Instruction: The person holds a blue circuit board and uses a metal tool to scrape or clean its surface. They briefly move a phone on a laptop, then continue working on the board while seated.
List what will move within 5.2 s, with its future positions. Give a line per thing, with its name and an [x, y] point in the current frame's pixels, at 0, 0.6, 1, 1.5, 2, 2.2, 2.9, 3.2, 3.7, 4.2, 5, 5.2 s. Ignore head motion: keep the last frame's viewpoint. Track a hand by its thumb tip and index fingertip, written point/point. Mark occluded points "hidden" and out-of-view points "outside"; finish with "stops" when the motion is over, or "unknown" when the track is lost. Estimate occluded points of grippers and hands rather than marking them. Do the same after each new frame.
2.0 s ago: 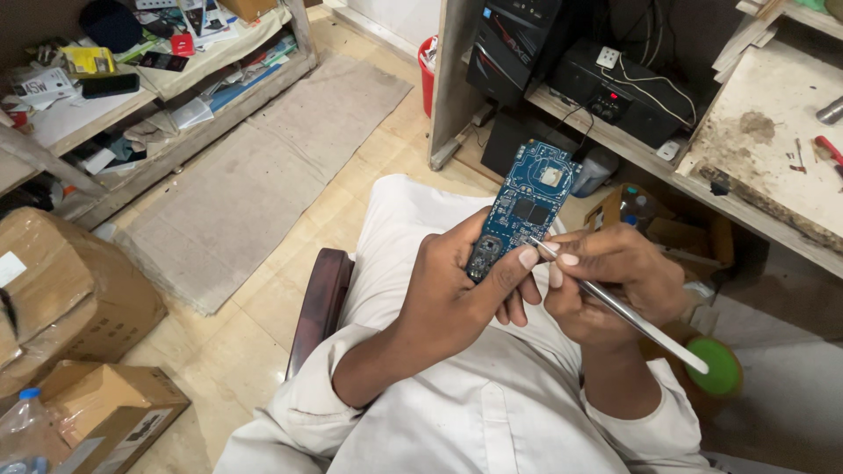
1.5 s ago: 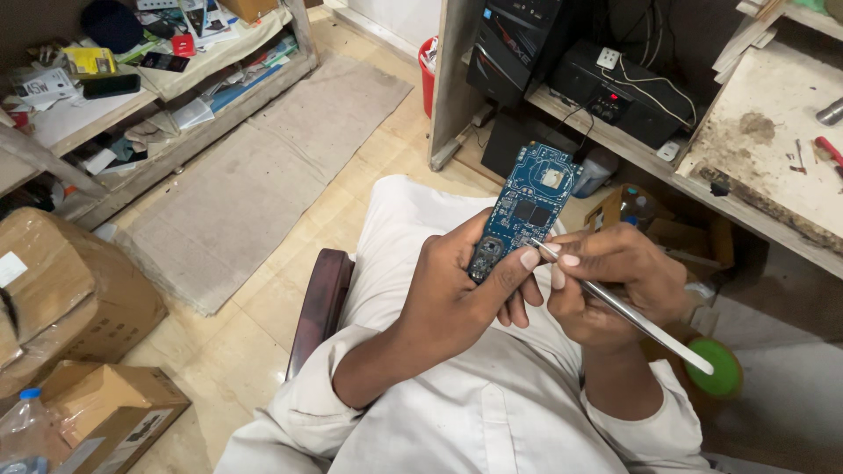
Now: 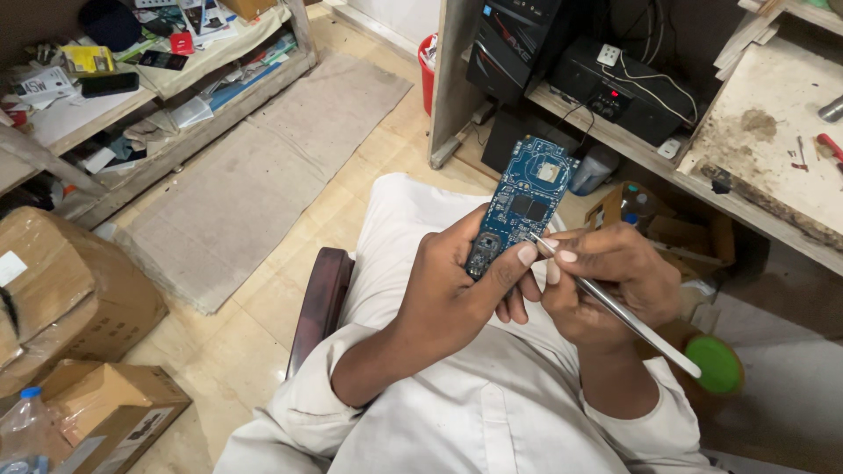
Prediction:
slim metal tool: [614, 303] [621, 301] [622, 301] [628, 299] [622, 302] [623, 302] [624, 303] [626, 300] [633, 296] [624, 303] [628, 300] [620, 304]

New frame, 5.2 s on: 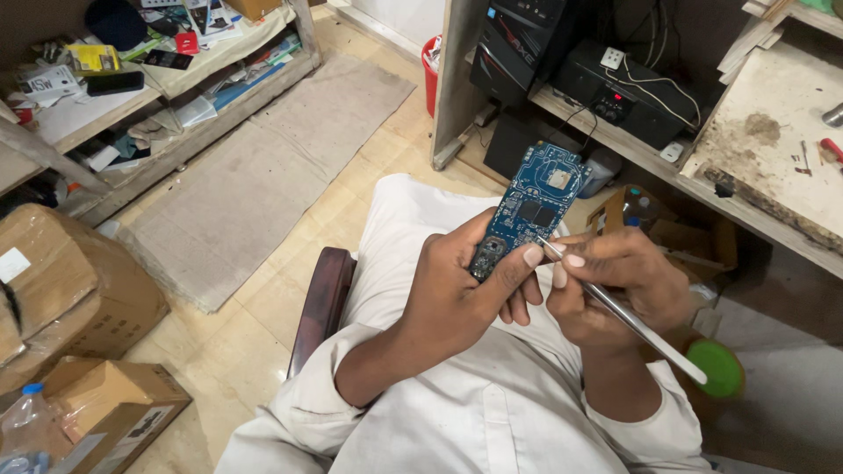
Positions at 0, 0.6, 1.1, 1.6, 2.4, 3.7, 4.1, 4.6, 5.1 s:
slim metal tool: [620, 309] [618, 310] [618, 312] [618, 311] [623, 308] [617, 314] [620, 312] [637, 304] [632, 302]

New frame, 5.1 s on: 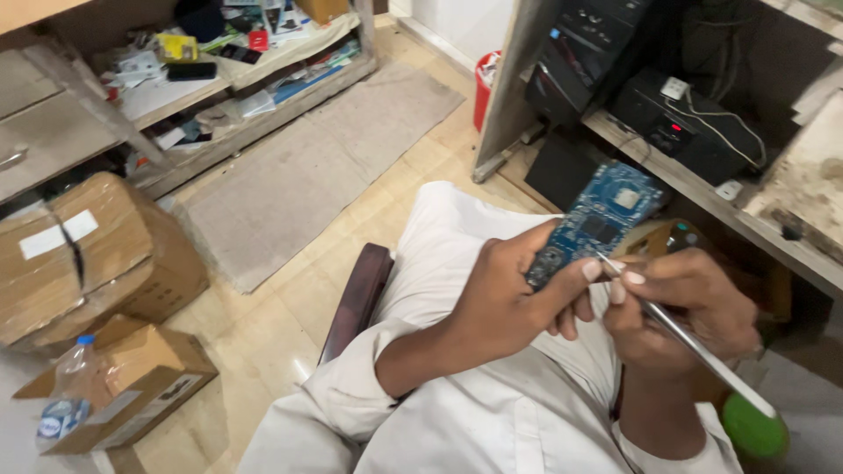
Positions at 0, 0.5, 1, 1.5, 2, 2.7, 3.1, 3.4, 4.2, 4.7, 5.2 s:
slim metal tool: [685, 333] [670, 338] [674, 338] [671, 337] [673, 339] [673, 340] [670, 342] [680, 339] [677, 341] stops
right hand: [621, 275]/[636, 275] [610, 272]/[623, 286] [611, 270]/[627, 287] stops

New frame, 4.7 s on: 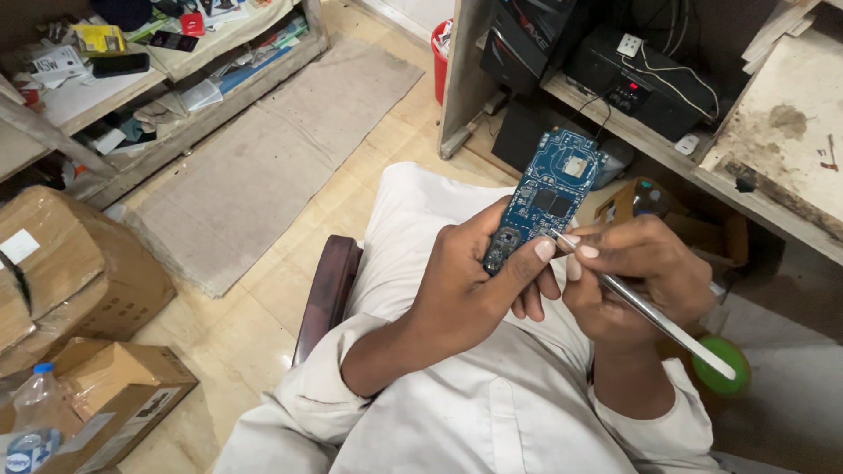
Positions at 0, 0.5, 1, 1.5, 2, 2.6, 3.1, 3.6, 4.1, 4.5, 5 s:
slim metal tool: [641, 303] [638, 306] [630, 305] [633, 302] [629, 303] [624, 299] [623, 298] [626, 295] [624, 296] [616, 298] [632, 301]
right hand: [577, 238]/[597, 252] [573, 239]/[591, 250] [572, 239]/[589, 250] [568, 236]/[585, 250] [567, 236]/[580, 247] [566, 235]/[580, 248] [565, 239]/[580, 246] [566, 234]/[578, 246] [563, 236]/[574, 242] [564, 235]/[575, 247] [572, 246]/[587, 245]

